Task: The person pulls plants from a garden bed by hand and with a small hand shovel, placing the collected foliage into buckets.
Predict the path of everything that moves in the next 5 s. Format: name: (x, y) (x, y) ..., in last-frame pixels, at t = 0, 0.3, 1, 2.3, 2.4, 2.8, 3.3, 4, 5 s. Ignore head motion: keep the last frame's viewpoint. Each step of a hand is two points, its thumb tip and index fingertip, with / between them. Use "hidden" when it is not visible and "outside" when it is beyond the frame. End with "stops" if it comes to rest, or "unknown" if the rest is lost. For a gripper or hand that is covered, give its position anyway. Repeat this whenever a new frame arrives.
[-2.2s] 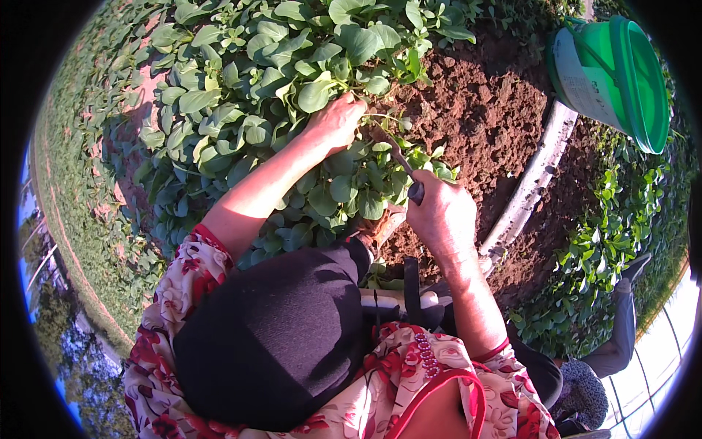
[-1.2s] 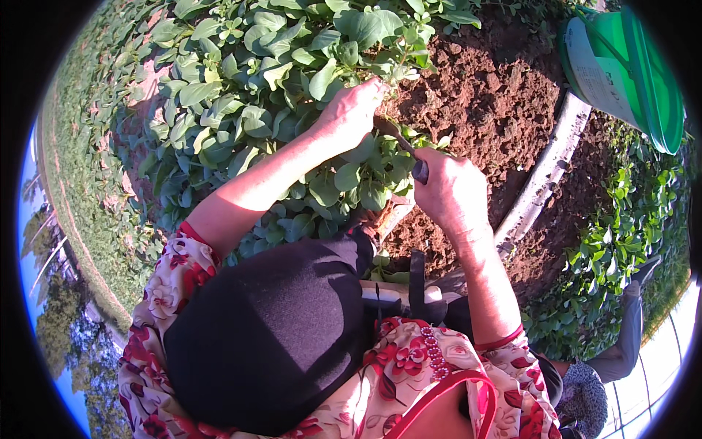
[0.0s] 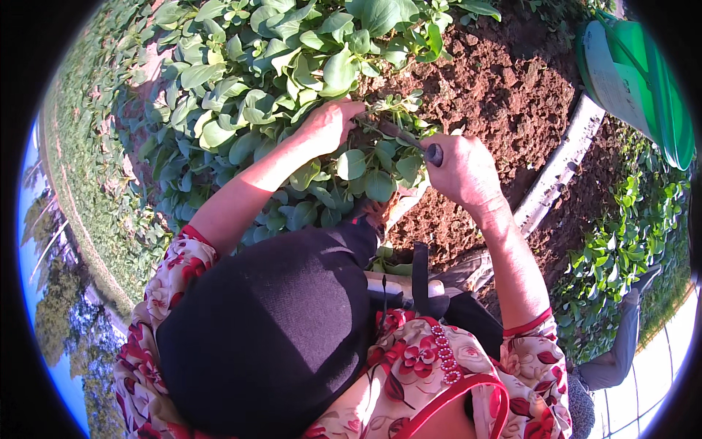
small metal hand shovel: (406, 137) (407, 138) (408, 163) (445, 179) (453, 180) (443, 183) (442, 182) (455, 195) (460, 184)
bunch of leafy green weeds: (392, 109) (394, 117) (389, 114) (420, 108) (430, 111) (420, 112) (414, 111) (376, 81) (424, 125)
left hand: (343, 123)/(358, 112) (346, 139)/(359, 128) (349, 123)/(354, 119) (402, 139)/(412, 115) (403, 140)/(412, 118) (397, 131)/(405, 117) (402, 130)/(405, 120) (377, 105)/(383, 94) (386, 145)/(405, 133)
right hand: (431, 156)/(427, 150) (434, 158)/(434, 154) (417, 172)/(414, 160) (472, 220)/(474, 208) (468, 219)/(472, 209) (457, 223)/(461, 207) (451, 204)/(454, 191) (457, 230)/(463, 212) (466, 195)/(466, 188)

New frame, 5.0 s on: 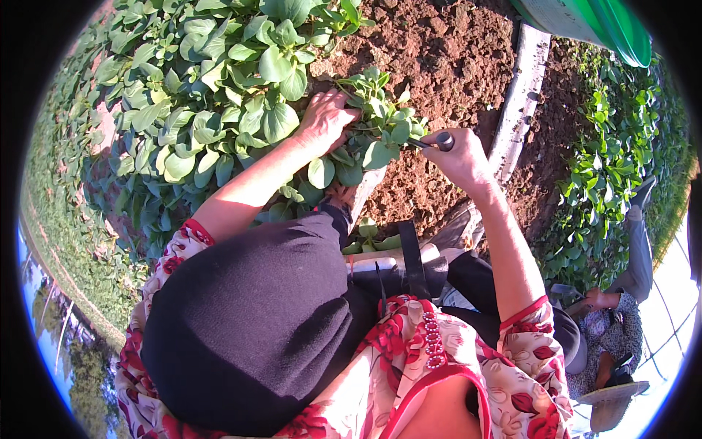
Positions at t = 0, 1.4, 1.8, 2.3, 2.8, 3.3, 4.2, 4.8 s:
small metal hand shovel: (421, 143) (358, 123) (391, 151) (410, 166) (330, 142) (288, 145) (271, 100) (256, 80)
bunch of leafy green weeds: (372, 99) (289, 74) hidden hidden hidden hidden hidden hidden
left hand: (341, 129)/(357, 112) (292, 101)/(300, 93) outside (544, 64)/(544, 45) (269, 97)/(254, 81) (293, 156)/(281, 140) (252, 119)/(252, 113) (231, 90)/(234, 86)
right hand: (430, 151)/(428, 145) (377, 162)/(373, 139) (405, 195)/(403, 172) (431, 205)/(432, 185) (368, 177)/(354, 149) (336, 176)/(322, 150) (301, 107)/(296, 93) (282, 87)/(278, 74)

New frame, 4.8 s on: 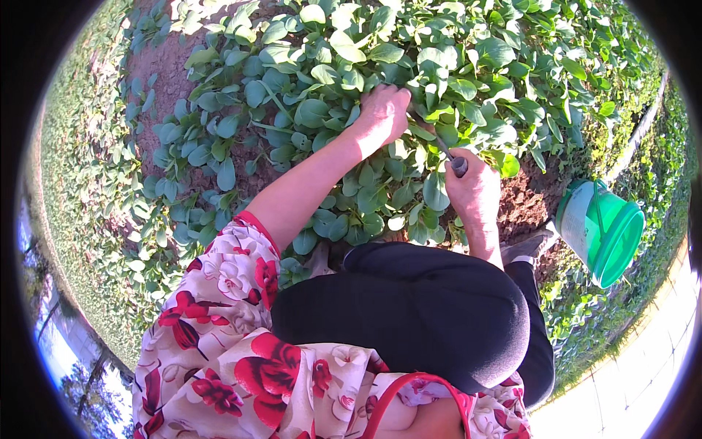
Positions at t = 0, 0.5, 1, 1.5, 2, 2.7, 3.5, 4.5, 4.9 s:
small metal hand shovel: (439, 140) (432, 138) (423, 138) (444, 140) (451, 142) (417, 128) (410, 149) (400, 89) (396, 91)
bunch of small green weed sprigs: hidden hidden hidden hidden hidden hidden (378, 64) (365, 43) (373, 44)
left hand: (399, 109)/(400, 107) (393, 119)/(398, 111) (390, 111)/(385, 109) (374, 90)/(376, 80) (405, 97)/(398, 92) (385, 87)/(383, 86) (364, 88)/(367, 83) (359, 56)/(353, 60) (376, 56)/(373, 51)
right hand: (450, 166)/(453, 155) (444, 163)/(446, 159) (437, 163)/(438, 160) (450, 161)/(451, 155) (459, 160)/(458, 156) (427, 142)/(428, 139) (417, 172)/(420, 158) (409, 113)/(410, 110) (399, 103)/(398, 102)

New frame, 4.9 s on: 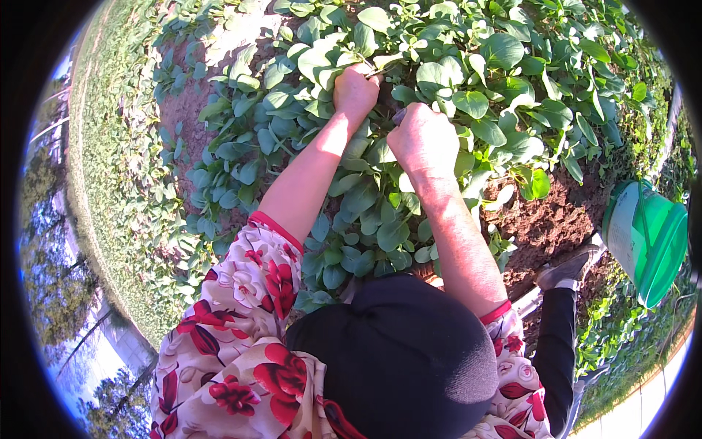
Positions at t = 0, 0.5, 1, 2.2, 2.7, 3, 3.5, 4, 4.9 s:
small metal hand shovel: (395, 114) (398, 114) (443, 129) (421, 104) (464, 107) (452, 103) (450, 96) (442, 93) (433, 93)
bunch of small green weed sprigs: (369, 64) (367, 52) (378, 53) (387, 48) (400, 48) (379, 32) (406, 45) (391, 36) (326, 38)
left hand: (374, 76)/(370, 71) (365, 63)/(356, 67) (396, 73)/(385, 67) (384, 65)/(374, 62) (412, 64)/(407, 61) (389, 44)/(390, 40) (439, 67)/(418, 62) (416, 54)/(408, 59) (336, 37)/(332, 36)
right hand: (400, 128)/(400, 126) (410, 133)/(409, 131) (441, 140)/(441, 136) (417, 118)/(419, 115) (467, 124)/(472, 123) (461, 121)/(464, 121) (457, 107)/(455, 103) (444, 108)/(448, 107) (441, 114)/(444, 111)

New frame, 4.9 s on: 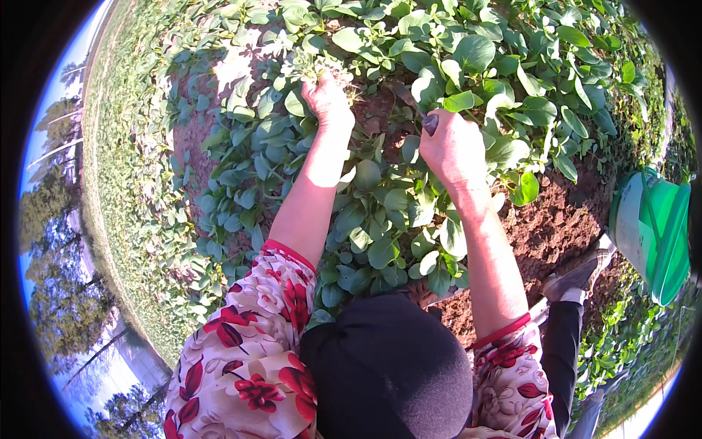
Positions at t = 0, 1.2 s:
bunch of small green weed sprigs: (318, 67) (357, 60)
left hand: (327, 66)/(324, 65) (367, 77)/(372, 78)

